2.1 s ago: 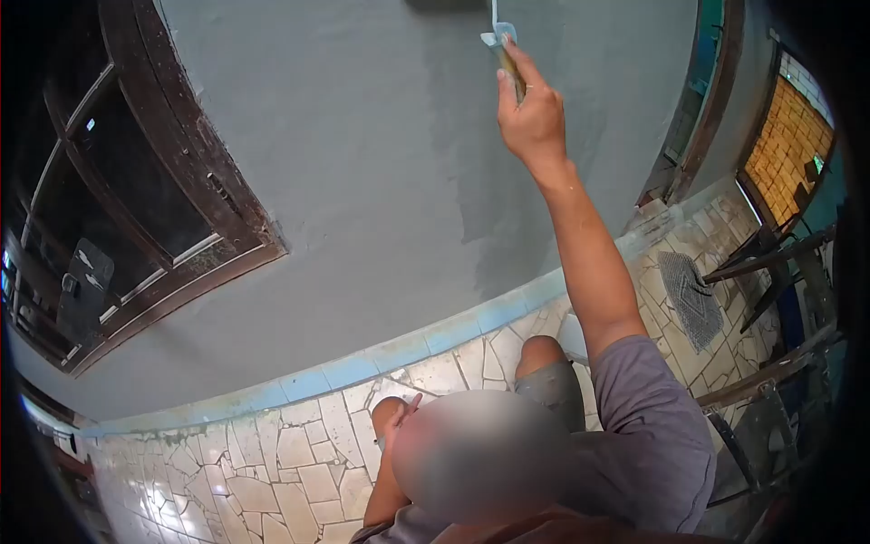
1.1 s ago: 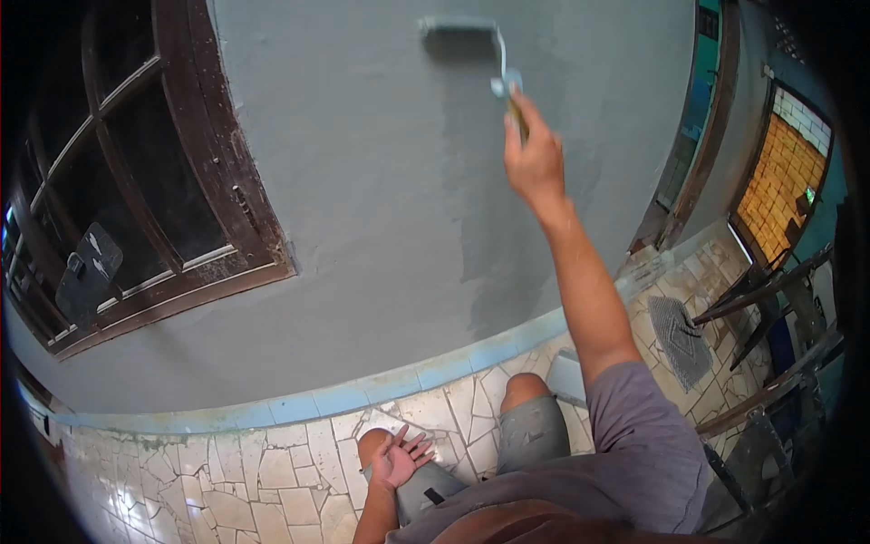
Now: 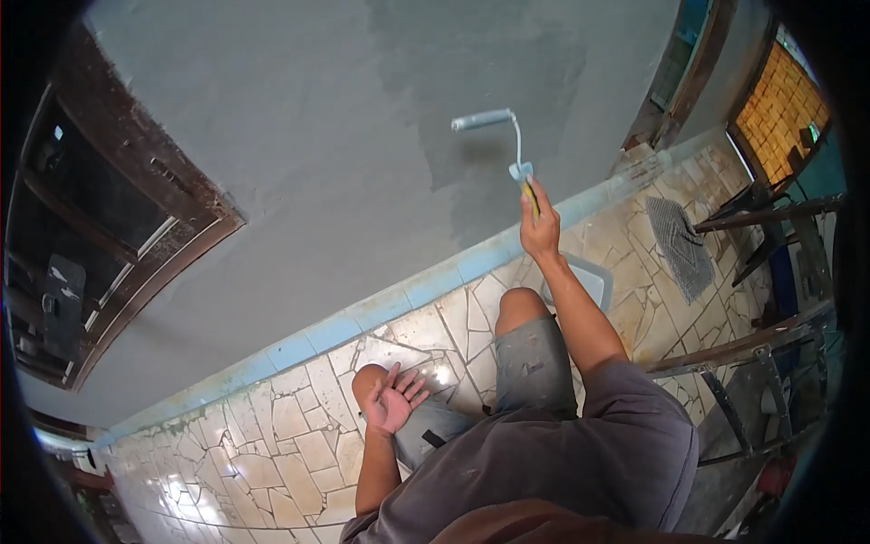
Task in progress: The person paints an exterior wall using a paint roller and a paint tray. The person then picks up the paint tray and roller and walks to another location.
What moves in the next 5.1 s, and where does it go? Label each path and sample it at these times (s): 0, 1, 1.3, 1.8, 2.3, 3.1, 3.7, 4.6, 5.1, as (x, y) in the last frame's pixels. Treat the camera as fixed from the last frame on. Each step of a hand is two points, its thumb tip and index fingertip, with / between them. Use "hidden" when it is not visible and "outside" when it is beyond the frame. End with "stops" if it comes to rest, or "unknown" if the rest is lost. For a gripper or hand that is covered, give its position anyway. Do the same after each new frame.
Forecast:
small paint roller with yellow and blue handle: (519, 163) (525, 151) (525, 146) (538, 67) (509, 198) (523, 79) outside outside (508, 35)
right hand: (525, 197)/(529, 175) (529, 181)/(532, 163) (528, 178)/(531, 159) (541, 102)/(547, 81) (515, 225)/(517, 204) (525, 116)/(532, 91) (542, 3)/outside outside (511, 74)/(520, 46)

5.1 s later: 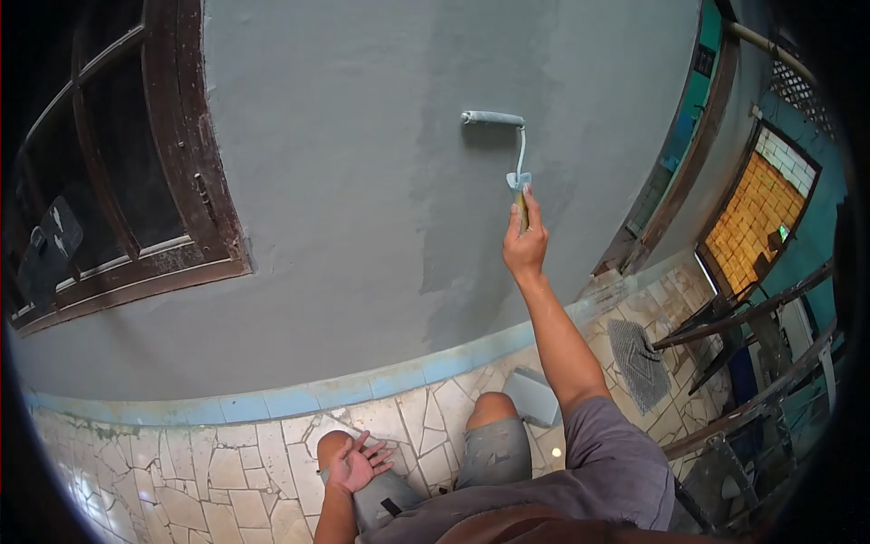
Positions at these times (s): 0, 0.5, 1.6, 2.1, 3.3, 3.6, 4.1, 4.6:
small paint roller with yellow and blue handle: (519, 173) (556, 31) (530, 30) (481, 248) (475, 325) (451, 344) (464, 305) (453, 336)
left hand: (348, 438)/(368, 432) (345, 440)/(366, 433) (343, 443)/(365, 435) (342, 445)/(365, 436) (482, 416)/(477, 392) (482, 418)/(475, 390) (456, 445)/(455, 414) (462, 452)/(461, 417)
right hand: (515, 206)/(526, 184) (557, 58)/(567, 39) (526, 45)/(541, 24) (480, 276)/(488, 256) (468, 348)/(484, 332) (452, 362)/(461, 347) (461, 328)/(468, 311) (451, 355)/(456, 340)

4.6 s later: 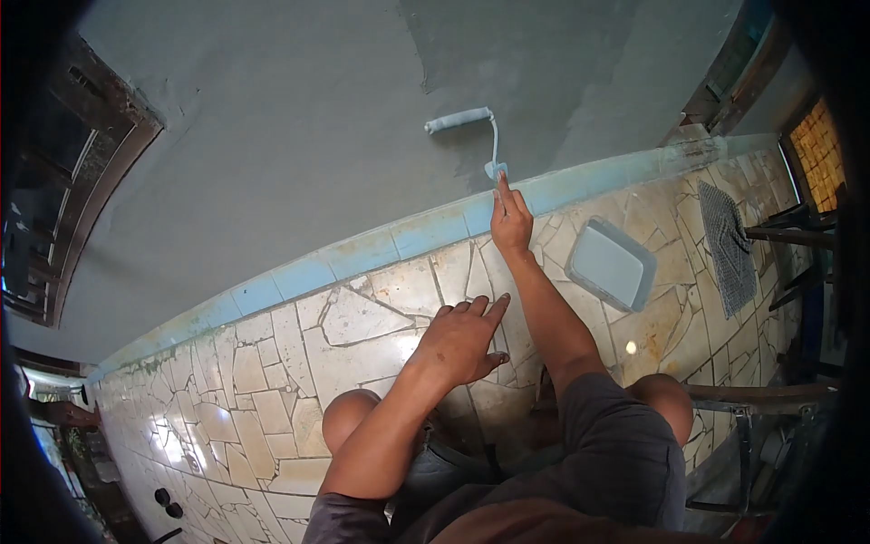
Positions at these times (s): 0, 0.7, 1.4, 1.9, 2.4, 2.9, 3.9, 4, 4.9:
small paint roller with yellow and blue handle: (495, 162) (485, 160) (471, 132) (466, 21) (469, 93) (457, 47) (464, 153) (465, 171) (476, 229)
left hand: (499, 359)/(502, 296) (492, 366)/(496, 302) (479, 366)/(484, 302) (490, 366)/(496, 304) (496, 365)/(499, 299) (492, 372)/(495, 305) (477, 381)/(469, 336) (475, 381)/(469, 337) (454, 368)/(453, 305)
right hand: (494, 192)/(499, 167) (486, 191)/(494, 166) (471, 172)/(474, 143) (468, 76)/(470, 34) (471, 140)/(475, 106) (458, 95)/(464, 59) (464, 190)/(465, 163) (467, 206)/(466, 179) (493, 255)/(500, 238)

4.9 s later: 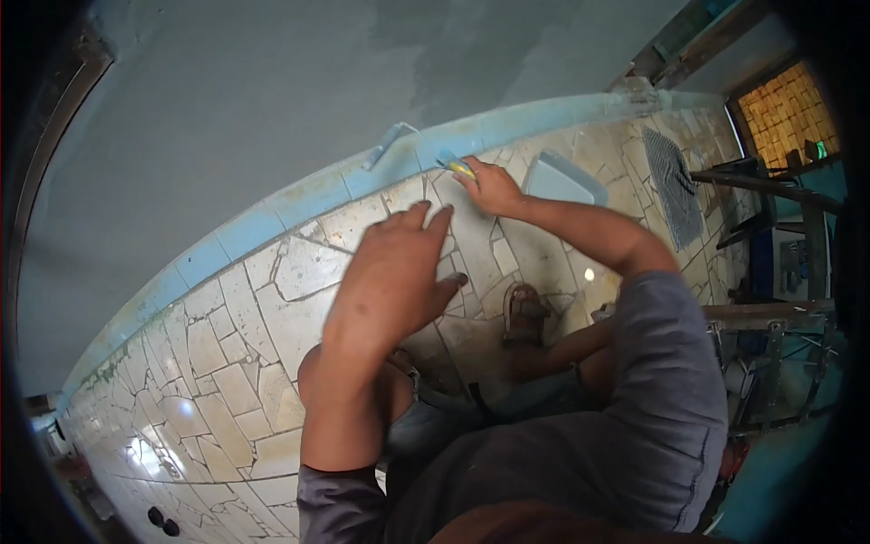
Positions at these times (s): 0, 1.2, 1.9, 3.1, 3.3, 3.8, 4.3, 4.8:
small paint roller with yellow and blue handle: (438, 154) (470, 127) (484, 127) (511, 39) (495, 86) (517, 35) (490, 112) (499, 120)
left hand: (451, 278)/(444, 209) (436, 279)/(416, 214) (432, 284)/(411, 217) (440, 279)/(414, 211) (435, 283)/(408, 216) (444, 280)/(418, 212) stops
right hand: (457, 178)/(462, 162) (480, 143)/(483, 143) (489, 149)/(492, 139) (509, 71)/(523, 43) (497, 116)/(505, 89) (514, 65)/(526, 37) (496, 142)/(499, 116) (504, 147)/(508, 123)

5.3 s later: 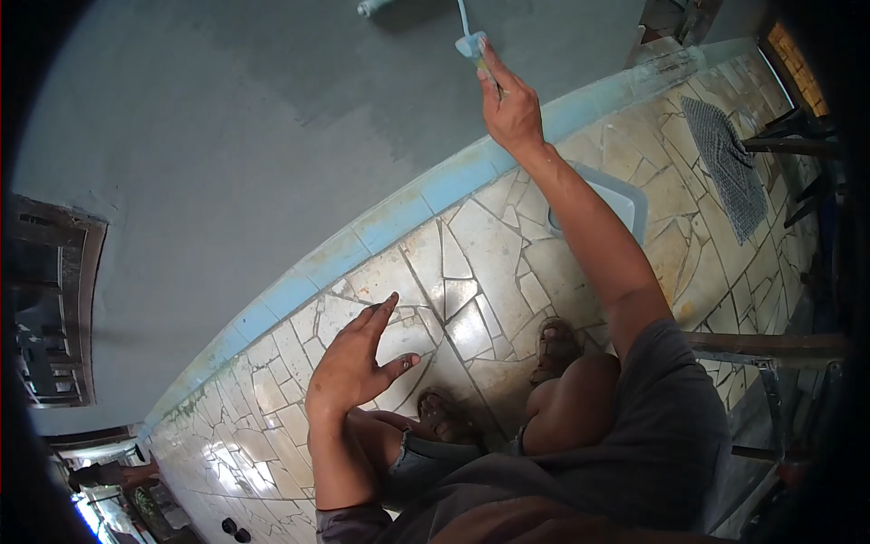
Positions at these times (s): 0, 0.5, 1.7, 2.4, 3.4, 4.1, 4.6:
small paint roller with yellow and blue handle: (469, 37) (492, 140) (551, 138) (556, 88) (612, 224) (615, 222) (621, 240)
left hand: (416, 360)/(393, 294) (425, 365)/(399, 295) (434, 344)/(410, 283) (462, 327)/(444, 269) (559, 223)/(541, 212) (553, 226)/(546, 225) (552, 245)/(553, 240)
right hand: (481, 76)/(483, 40) (505, 169)/(503, 142) (562, 157)/(560, 138) (570, 111)/(568, 91) (622, 246)/(622, 233) (627, 244)/(627, 230) (632, 254)/(631, 242)

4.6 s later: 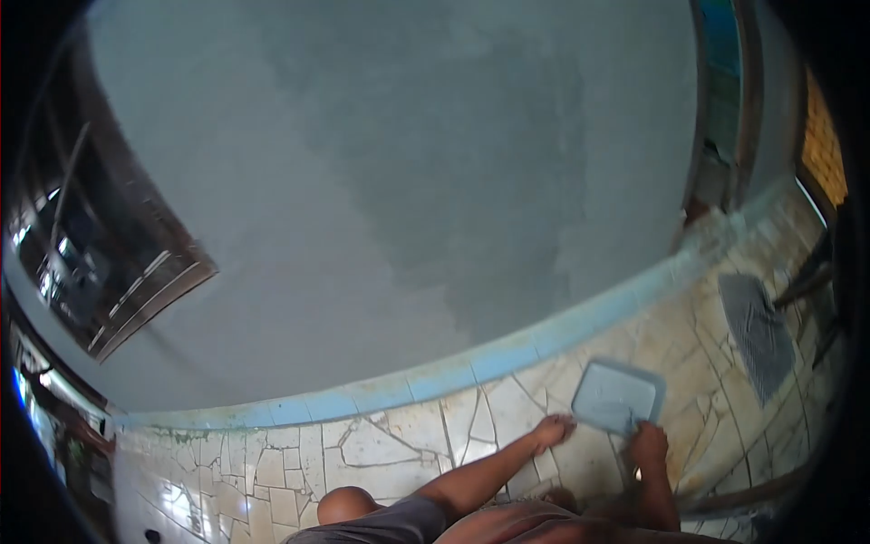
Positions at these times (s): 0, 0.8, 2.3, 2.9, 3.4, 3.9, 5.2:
small paint roller with yellow and blue handle: (631, 420) (628, 407) (629, 409) (622, 409) (624, 406) (637, 411) (599, 423)
left hand: (570, 423)/(573, 419) (556, 431)/(556, 426) (572, 414)/(567, 411) (570, 417)/(567, 412) (562, 412)/(558, 408) (537, 401)/(534, 390) (444, 528)/(471, 488)
right hand: (638, 432)/(640, 422) (633, 427)/(636, 416) (632, 426)/(635, 416) (627, 426)/(630, 415) (626, 426)/(631, 413) (632, 443)/(647, 426) (607, 444)/(597, 448)

